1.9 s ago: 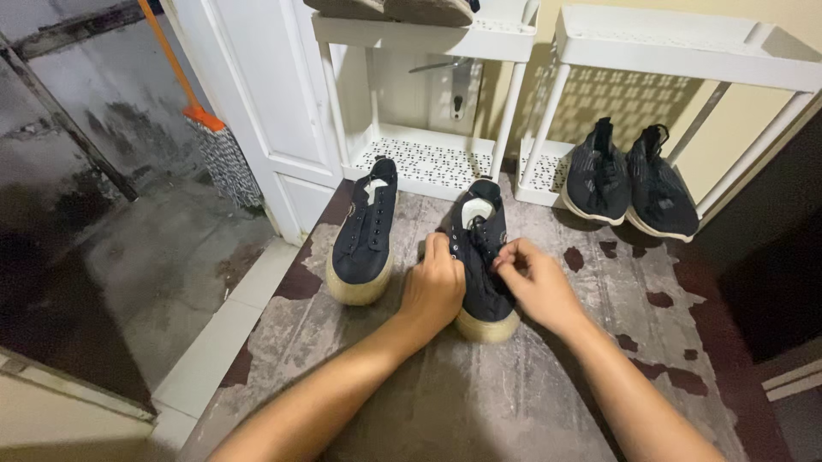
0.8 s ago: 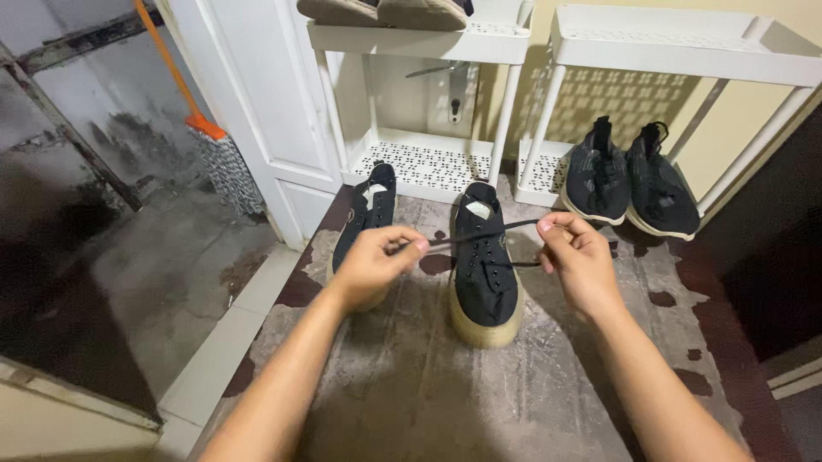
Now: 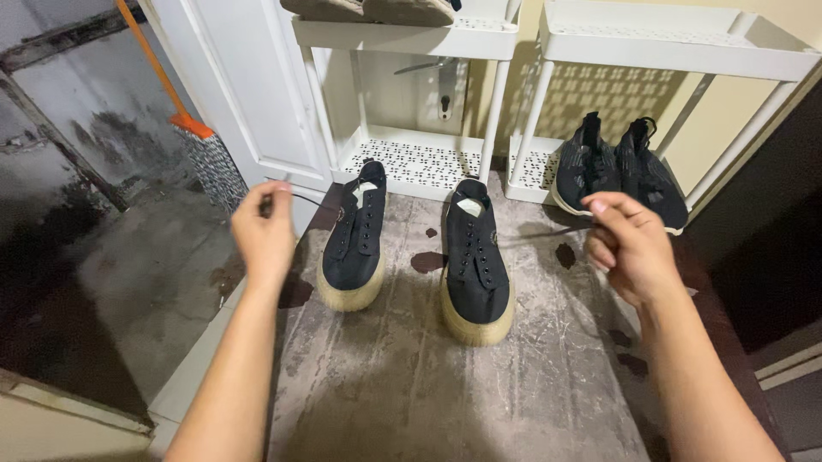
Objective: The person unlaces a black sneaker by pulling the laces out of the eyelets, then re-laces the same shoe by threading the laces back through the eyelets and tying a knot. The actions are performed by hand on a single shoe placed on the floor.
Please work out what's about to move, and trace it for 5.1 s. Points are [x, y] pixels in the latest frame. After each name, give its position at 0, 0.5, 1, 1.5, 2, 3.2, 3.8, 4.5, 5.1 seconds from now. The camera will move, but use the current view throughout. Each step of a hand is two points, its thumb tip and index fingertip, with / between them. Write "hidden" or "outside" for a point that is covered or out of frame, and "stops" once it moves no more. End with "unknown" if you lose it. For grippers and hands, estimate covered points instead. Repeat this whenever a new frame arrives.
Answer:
black shoelace: [443, 221] [484, 272] [469, 216] [474, 212] [482, 296] [455, 291] [410, 316] [387, 296] [386, 295]
left hand: [283, 186]/[284, 185] [478, 271]/[484, 264] [370, 206]/[375, 218] [362, 203]/[364, 216] [422, 245]/[421, 234] [483, 283]/[488, 261] [470, 275]/[469, 267] [487, 276]/[487, 272] [489, 282]/[488, 281]
right hand: [597, 205]/[588, 207] [486, 281]/[488, 266] [578, 230]/[562, 215] [601, 213]/[590, 208] [571, 220]/[560, 217] [499, 273]/[495, 260] [484, 287]/[514, 276] [506, 278]/[501, 286] [503, 286]/[503, 290]

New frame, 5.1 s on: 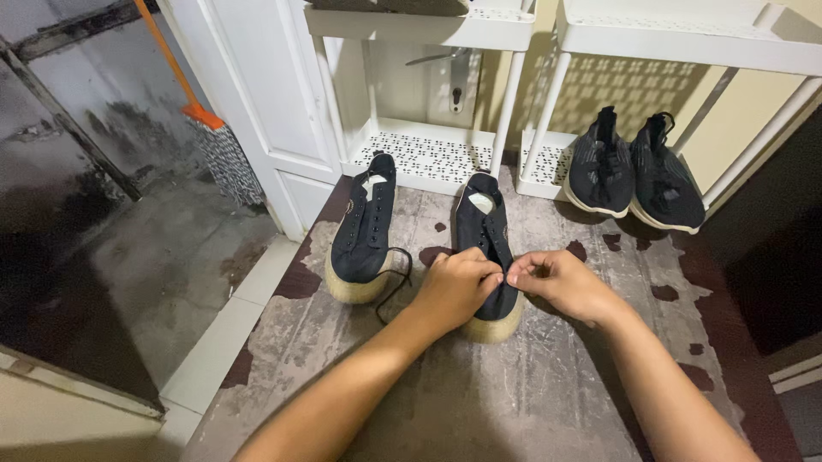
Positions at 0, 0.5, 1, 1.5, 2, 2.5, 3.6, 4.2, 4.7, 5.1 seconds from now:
black shoelace: [396, 289] [399, 289] [501, 277] [509, 277] [513, 275] [510, 275] [536, 269] [524, 274] [501, 252] [501, 228]
left hand: [500, 278]/[498, 276] [497, 283]/[492, 278] [498, 284]/[494, 278] [498, 284]/[494, 278] [506, 282]/[502, 267] [502, 273]/[501, 271] [492, 279]/[482, 281] [481, 258]/[486, 261] [482, 255]/[491, 263] [400, 211]/[406, 224]
right hand: [514, 282]/[514, 286] [549, 270]/[543, 274] [580, 264]/[571, 267] [616, 255]/[611, 257] [550, 275]/[537, 253] [516, 284]/[517, 271] [597, 248]/[590, 266] [587, 250]/[579, 247] [517, 264]/[516, 258] [567, 246]/[559, 255]

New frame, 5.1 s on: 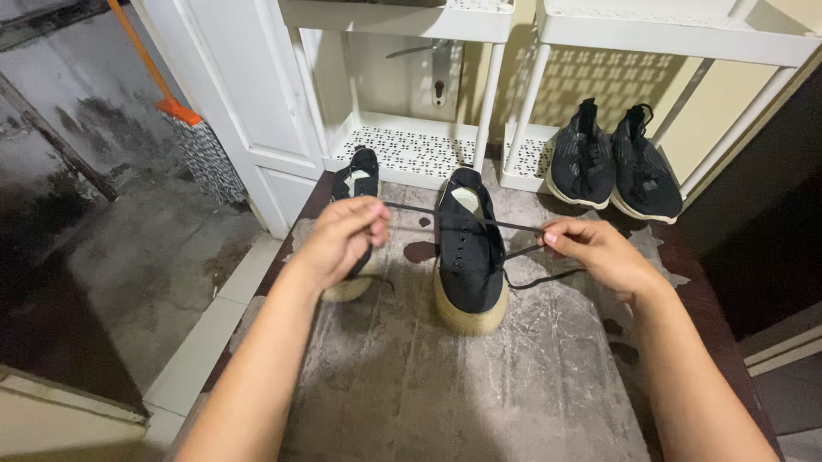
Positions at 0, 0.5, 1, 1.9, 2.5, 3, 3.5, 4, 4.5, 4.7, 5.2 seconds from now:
black shoelace: [482, 221] [482, 259] [509, 223] [475, 259] [507, 260] [554, 274] [555, 274] [551, 274] [485, 267] [466, 265] [419, 250]
left hand: [379, 205]/[386, 219] [469, 273]/[477, 278] [414, 240]/[420, 251] [460, 270]/[465, 275] [469, 277]/[456, 254] [438, 258]/[443, 264] [438, 257]/[446, 262] [432, 251]/[434, 255] [394, 225]/[399, 226] [372, 212]/[377, 213] [304, 188]/[310, 191]
right hand: [547, 237]/[540, 246] [495, 257]/[478, 246] [583, 213]/[574, 219] [481, 261]/[472, 243] [497, 255]/[494, 256] [467, 261]/[472, 261] [458, 266]/[464, 270] [453, 287]/[457, 258] [453, 287]/[460, 265] stops

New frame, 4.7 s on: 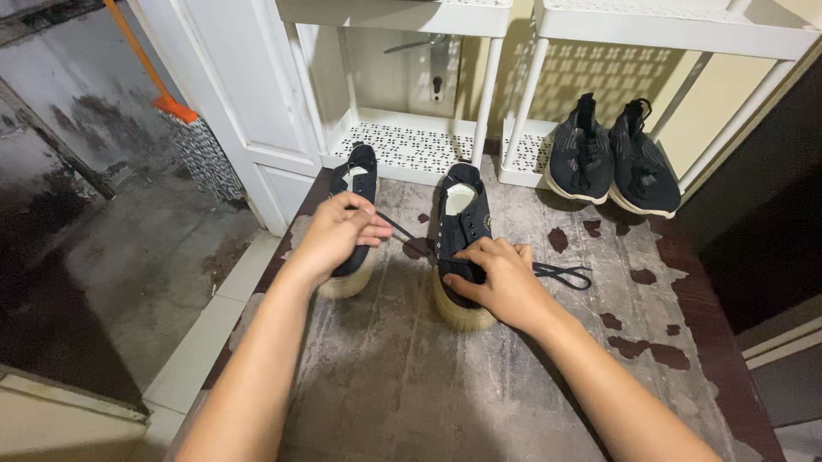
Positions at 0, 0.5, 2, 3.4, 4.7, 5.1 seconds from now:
black shoelace: [462, 262] [416, 247] [412, 245] [470, 267] [495, 263] [490, 266]
left hand: [368, 210]/[373, 211] [299, 187]/[305, 189] [371, 221]/[366, 223] [424, 247]/[420, 247] [406, 237]/[403, 243] [377, 222]/[378, 227]
right hand: [450, 284]/[456, 262] [448, 285]/[456, 264] [446, 281]/[458, 265] [511, 285]/[502, 270] [606, 256]/[600, 248] [610, 259]/[615, 237]

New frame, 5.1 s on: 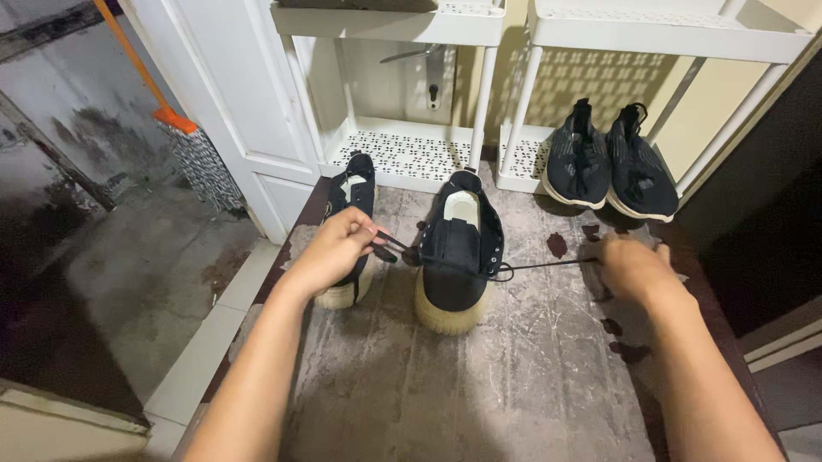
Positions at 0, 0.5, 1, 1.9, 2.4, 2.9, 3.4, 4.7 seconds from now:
black shoelace: [488, 272] [461, 270] [492, 267] [508, 273] [465, 269] [467, 262] [468, 268] [475, 272]
left hand: [374, 229]/[375, 234] [426, 253]/[423, 241] [447, 303]/[428, 248] [447, 297]/[427, 250] [428, 254]/[425, 256] [428, 254]/[427, 255] [426, 251]/[426, 255] [438, 258]/[436, 262]
right hand: [608, 264]/[612, 242] [484, 269]/[491, 268] [531, 257]/[526, 268] [570, 258]/[563, 262] [473, 274]/[479, 285] [506, 255]/[501, 267] [513, 257]/[501, 266] [517, 267]/[517, 278]

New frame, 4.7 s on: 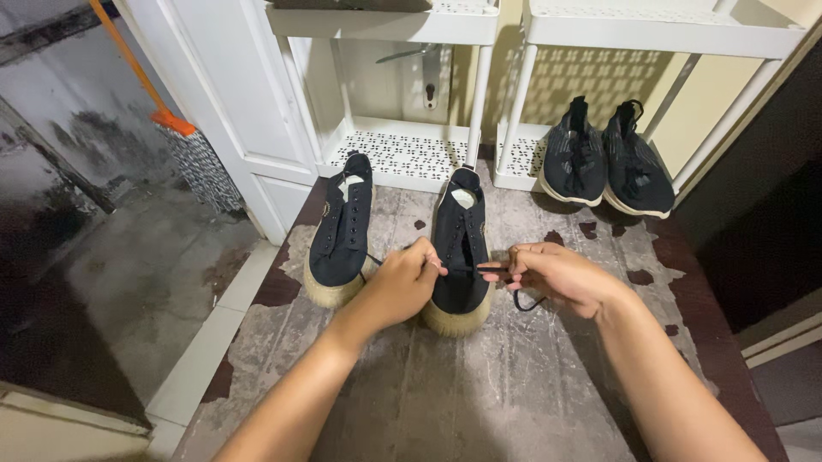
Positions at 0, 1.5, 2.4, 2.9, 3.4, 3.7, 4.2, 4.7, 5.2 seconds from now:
black shoelace: [473, 269] [470, 266] [504, 215] [466, 160] [464, 222] [467, 234] [470, 254] [466, 260] [460, 253]
left hand: [435, 256]/[433, 260] [210, 124]/[221, 151] [467, 68]/[476, 61] [467, 126]/[471, 119] [465, 162]/[472, 154] [485, 194]/[489, 198] [495, 221]/[488, 222] [504, 217]/[509, 224] [492, 202]/[505, 213]
right hand: [514, 264]/[514, 275] [740, 154]/[725, 192] [533, 85]/[514, 110] [556, 83]/[566, 113] [495, 175]/[490, 186] [505, 201]/[497, 208] [506, 228]/[498, 221] [515, 227]/[517, 224] [533, 211]/[520, 171]

